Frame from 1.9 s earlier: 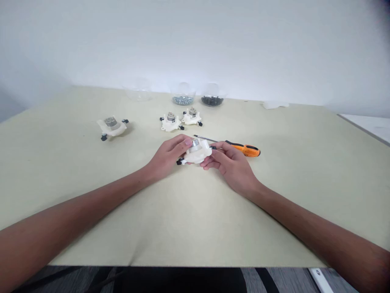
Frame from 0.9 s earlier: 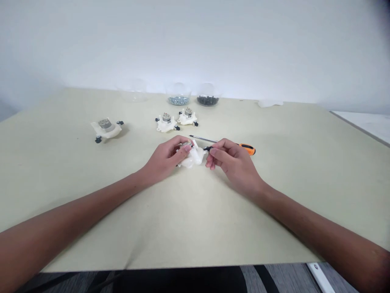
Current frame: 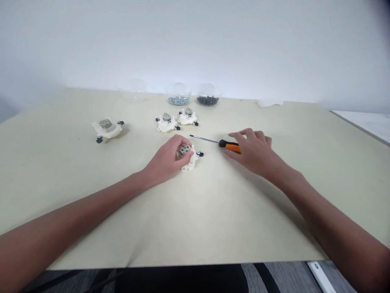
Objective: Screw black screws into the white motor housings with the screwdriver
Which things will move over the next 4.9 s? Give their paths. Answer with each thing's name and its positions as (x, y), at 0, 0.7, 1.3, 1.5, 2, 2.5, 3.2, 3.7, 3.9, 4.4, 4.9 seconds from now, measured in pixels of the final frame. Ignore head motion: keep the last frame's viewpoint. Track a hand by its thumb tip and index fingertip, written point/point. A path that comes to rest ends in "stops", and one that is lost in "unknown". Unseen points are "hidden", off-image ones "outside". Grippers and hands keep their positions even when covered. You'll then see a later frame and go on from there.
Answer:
orange and black screwdriver: (228, 146) (277, 50) (220, 95) (221, 94) (220, 95) (219, 97) (228, 105) (230, 106) (229, 105) (247, 101) (214, 142)
left hand: (192, 151)/(191, 148) (191, 149)/(191, 148) (192, 150)/(191, 148) (192, 150)/(191, 148) (193, 150)/(191, 148) (193, 151)/(191, 149) (198, 159)/(197, 155) (199, 159)/(198, 155) (199, 158)/(198, 154) (193, 148)/(192, 147) (191, 144)/(190, 147)
right hand: (225, 151)/(229, 140) outside (220, 49)/(233, 64) (220, 49)/(231, 66) (220, 56)/(232, 68) (220, 55)/(227, 71) (237, 111)/(230, 99) (235, 113)/(241, 99) (234, 112)/(243, 100) (252, 104)/(252, 104) (216, 145)/(219, 142)

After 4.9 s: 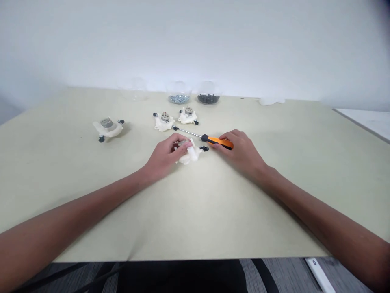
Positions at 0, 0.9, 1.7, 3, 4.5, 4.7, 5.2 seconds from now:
right hand: (215, 144)/(218, 141) (210, 152)/(217, 155) (212, 150)/(212, 156) (213, 149)/(211, 155) (206, 154)/(200, 146) (208, 153)/(202, 147) (209, 153)/(205, 151)

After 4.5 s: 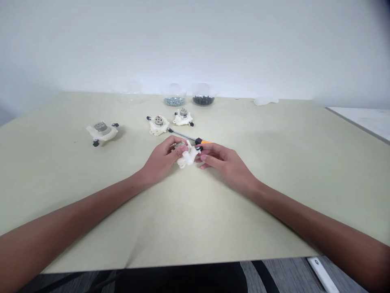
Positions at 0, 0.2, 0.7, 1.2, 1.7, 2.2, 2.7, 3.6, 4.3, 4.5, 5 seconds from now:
left hand: (188, 146)/(187, 146) (188, 145)/(187, 147) (188, 147)/(188, 147) (192, 151)/(190, 148) (194, 156)/(195, 148) (194, 153)/(193, 147) (194, 153)/(194, 149) (192, 153)/(191, 152) (186, 147)/(186, 148) (189, 151)/(187, 150) (188, 156)/(190, 140)
right hand: (201, 155)/(196, 147) (203, 155)/(197, 148) (204, 154)/(200, 152) (201, 158)/(200, 152) (200, 159)/(201, 156) (201, 162)/(203, 160) (202, 157)/(199, 156) (203, 157)/(197, 150) (200, 167)/(190, 146) (200, 165)/(190, 146) (200, 162)/(195, 145)

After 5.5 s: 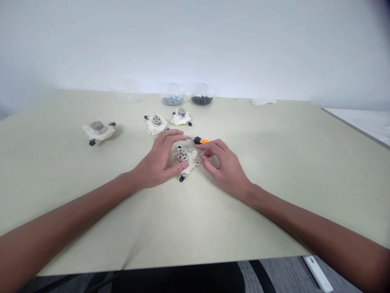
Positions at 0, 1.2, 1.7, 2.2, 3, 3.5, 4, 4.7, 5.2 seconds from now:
white motor housing: (186, 160) (182, 168) (181, 166) (183, 165) (183, 159) (176, 148) (177, 147) (176, 148) (175, 150)
left hand: (187, 164)/(189, 139) (190, 160)/(190, 159) (190, 158)/(189, 157) (193, 171)/(192, 159) (185, 164)/(188, 152) (179, 150)/(179, 141) (180, 151)/(180, 142) (177, 152)/(182, 136) (182, 163)/(186, 158)
right hand: (203, 157)/(197, 149) (201, 157)/(198, 165) (202, 162)/(202, 164) (202, 160)/(198, 162) (201, 158)/(198, 161) (171, 185)/(166, 181) (165, 173)/(160, 180) (169, 177)/(170, 175) (185, 157)/(185, 159)

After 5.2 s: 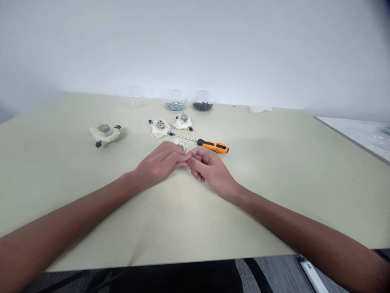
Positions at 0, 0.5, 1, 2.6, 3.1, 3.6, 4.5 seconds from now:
orange and black screwdriver: (207, 145) (207, 145) (207, 145) (207, 145) (207, 145) (207, 145) (243, 125)
left hand: (185, 165)/(189, 161) (164, 132)/(162, 132) (146, 122)/(143, 111) (177, 151)/(183, 149) (176, 151)/(183, 149) (184, 157)/(187, 139) (181, 148)/(179, 145)
right hand: (188, 159)/(188, 162) (199, 152)/(191, 155) (198, 157)/(190, 159) unknown

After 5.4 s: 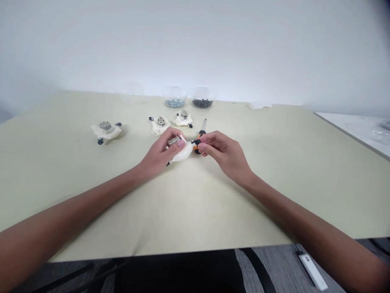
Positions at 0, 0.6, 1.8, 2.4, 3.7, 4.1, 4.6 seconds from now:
orange and black screwdriver: (200, 137) (200, 137) (201, 138) (223, 114) (203, 102) (200, 103) (213, 106)
left hand: (184, 140)/(186, 140) (185, 143)/(187, 146) (183, 148)/(182, 145) (183, 150)/(183, 147) stops
right hand: (201, 145)/(201, 143) (200, 147)/(197, 149) (209, 153)/(197, 144) (233, 110)/(230, 103) (211, 59)/(211, 75) (203, 60)/(202, 78) (209, 99)/(213, 100)

